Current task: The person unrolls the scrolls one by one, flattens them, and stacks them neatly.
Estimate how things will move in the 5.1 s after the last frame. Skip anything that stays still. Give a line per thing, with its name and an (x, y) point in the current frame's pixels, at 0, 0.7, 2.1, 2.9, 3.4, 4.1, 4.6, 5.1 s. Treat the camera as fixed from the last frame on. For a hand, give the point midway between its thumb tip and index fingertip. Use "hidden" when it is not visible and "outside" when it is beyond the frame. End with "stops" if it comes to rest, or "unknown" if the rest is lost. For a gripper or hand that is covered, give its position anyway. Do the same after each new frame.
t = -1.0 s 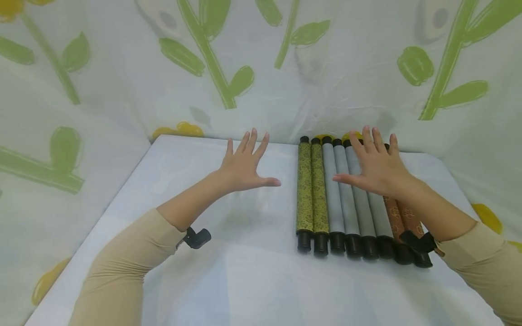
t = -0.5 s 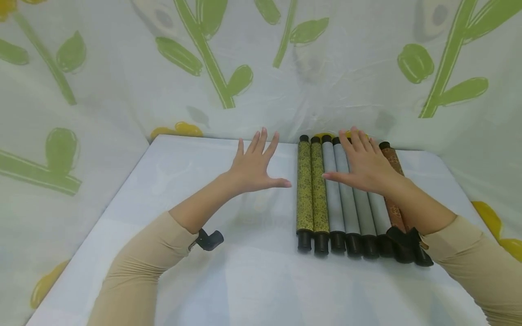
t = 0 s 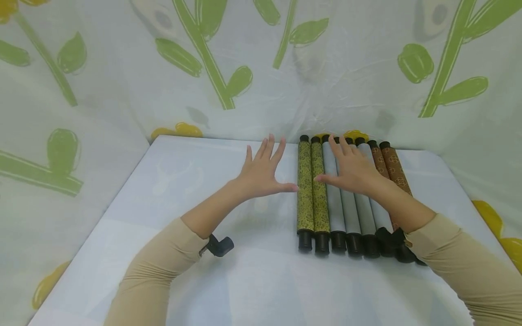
green patterned scroll: (312, 191) (312, 191) (312, 191) (309, 190) (305, 189) (297, 190) (290, 190) (282, 191)
left hand: (291, 162) (301, 172) (314, 187) (309, 186) (306, 187) (299, 187) (293, 187) (285, 188)
right hand: (322, 157) (317, 161) (310, 175) (306, 173) (301, 176) (296, 177) (289, 177) (281, 179)

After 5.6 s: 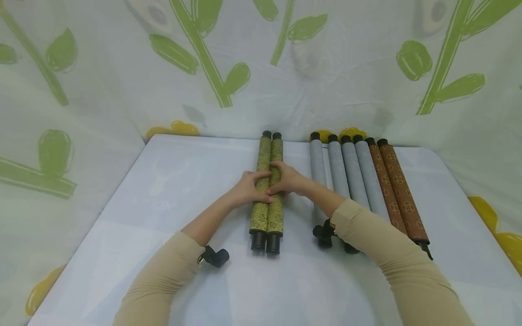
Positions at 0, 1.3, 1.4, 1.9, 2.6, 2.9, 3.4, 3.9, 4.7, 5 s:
green patterned scroll: (269, 188) (230, 184) (228, 184) (227, 186) (230, 187) (230, 186) stops
left hand: (271, 186) (230, 181) (229, 182) (227, 183) (225, 184) (226, 184) (223, 182) (223, 184) (214, 182) (216, 184)
right hand: (267, 177) (228, 173) (226, 173) (226, 174) (232, 176) (230, 177) (234, 176) (239, 175) (247, 177) (247, 177)

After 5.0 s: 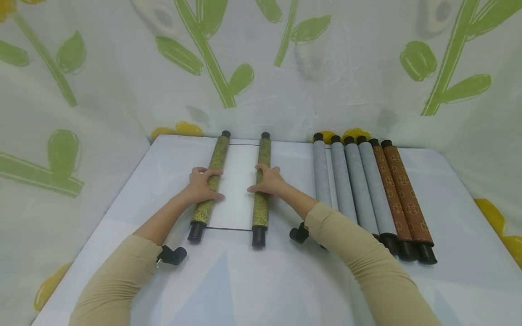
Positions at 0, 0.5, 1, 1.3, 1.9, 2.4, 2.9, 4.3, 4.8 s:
left hand: (219, 184) (213, 182) (211, 181) (211, 181) (210, 181) (205, 180) (204, 182) (190, 181) (187, 183)
right hand: (250, 177) (255, 178) (258, 178) (261, 177) (265, 178) (273, 178) (273, 181) (279, 180) (287, 181)

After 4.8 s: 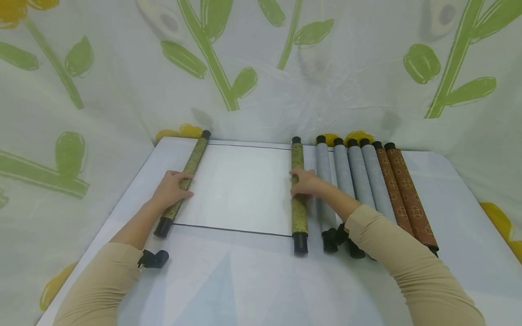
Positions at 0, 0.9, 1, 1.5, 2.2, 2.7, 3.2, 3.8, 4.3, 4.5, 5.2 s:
green patterned scroll: (242, 187) (230, 188) (230, 187) (230, 187) (232, 187) (233, 187) (229, 187) stops
left hand: (190, 185) (174, 184) (173, 183) (173, 184) (164, 182) (161, 181) (157, 181) (151, 181) (150, 181) (149, 182) (146, 180)

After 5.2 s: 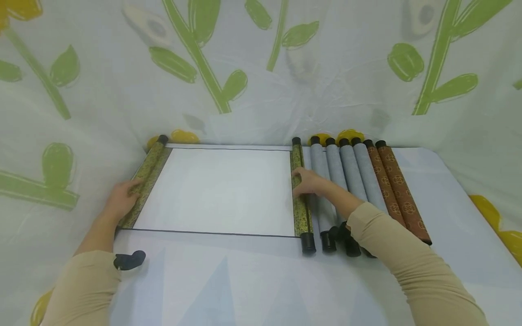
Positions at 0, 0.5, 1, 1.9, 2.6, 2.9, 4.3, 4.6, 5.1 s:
left hand: (137, 187) (134, 189) (135, 189) (149, 182) (166, 175) (177, 177) (240, 185) (257, 185) (285, 182)
right hand: (292, 184) (291, 186) (294, 187) (297, 179) (310, 174) (314, 177) (343, 184) (342, 187) (337, 188)

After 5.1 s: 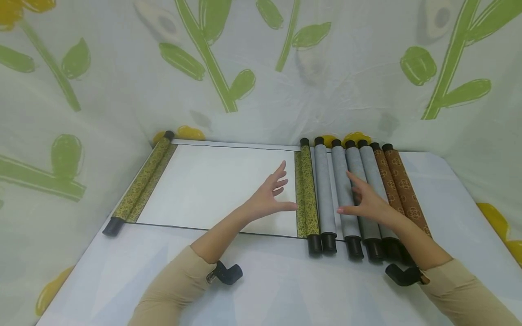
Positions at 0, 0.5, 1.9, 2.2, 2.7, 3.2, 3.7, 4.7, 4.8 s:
gray scroll: (335, 194) (335, 194) (334, 194) (335, 194) (339, 196) (343, 192) (337, 196) (316, 196) (316, 196)
left hand: (290, 183) (315, 188) (342, 199) (343, 199) (350, 197) (355, 194) (350, 193) (311, 188) (311, 188)
right hand: (342, 190) (338, 187) (333, 185) (336, 187) (340, 191) (341, 184) (332, 179) (324, 181) (324, 181)

